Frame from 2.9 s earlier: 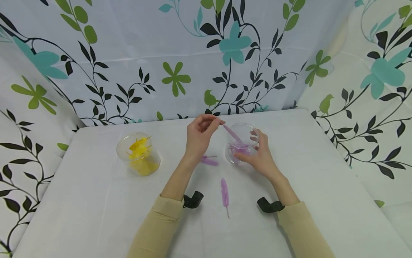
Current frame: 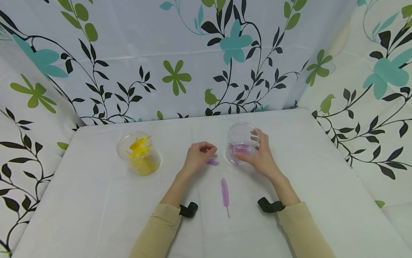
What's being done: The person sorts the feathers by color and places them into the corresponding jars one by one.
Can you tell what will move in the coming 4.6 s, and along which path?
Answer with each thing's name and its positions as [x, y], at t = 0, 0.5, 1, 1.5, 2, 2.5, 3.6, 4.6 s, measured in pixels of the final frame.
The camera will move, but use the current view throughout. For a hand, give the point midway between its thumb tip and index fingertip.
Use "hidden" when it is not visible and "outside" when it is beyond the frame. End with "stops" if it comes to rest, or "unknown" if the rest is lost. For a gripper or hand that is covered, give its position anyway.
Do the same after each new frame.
purple feather: hidden hidden [211, 158] [212, 154] [208, 143] [225, 135] [238, 143] hidden
left hand: [213, 149] [210, 154] [209, 157] [210, 151] [215, 136] [215, 121] [227, 131] [217, 141]

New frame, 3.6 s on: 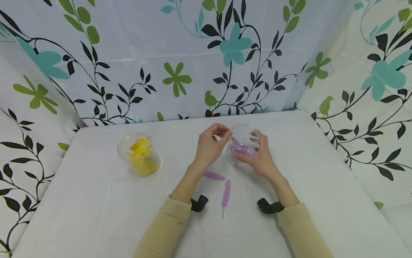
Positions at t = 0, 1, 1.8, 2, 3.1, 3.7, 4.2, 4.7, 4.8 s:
purple feather: [214, 176] [214, 176] [214, 176] [214, 176] [213, 172] [212, 153] [225, 141] [238, 131] [241, 131]
left hand: [226, 132] [217, 142] [207, 160] [203, 165] [195, 173] [199, 167] [212, 155] [221, 144] [222, 143]

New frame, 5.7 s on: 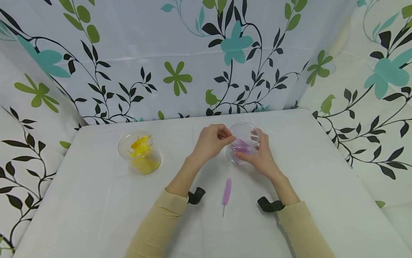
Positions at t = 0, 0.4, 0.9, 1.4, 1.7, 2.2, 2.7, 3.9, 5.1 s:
purple feather: [227, 194] [227, 194] [227, 194] [227, 194] [227, 193] [230, 194] [228, 190] [229, 144] [242, 133]
left hand: [229, 139] [228, 141] [222, 156] [221, 186] [219, 207] [212, 206] [211, 205] [217, 162] [230, 141]

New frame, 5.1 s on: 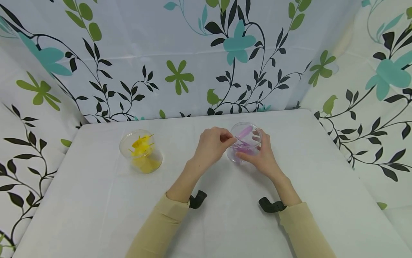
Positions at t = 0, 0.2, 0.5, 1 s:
purple feather: [244, 133] [244, 137] [244, 145] [246, 145]

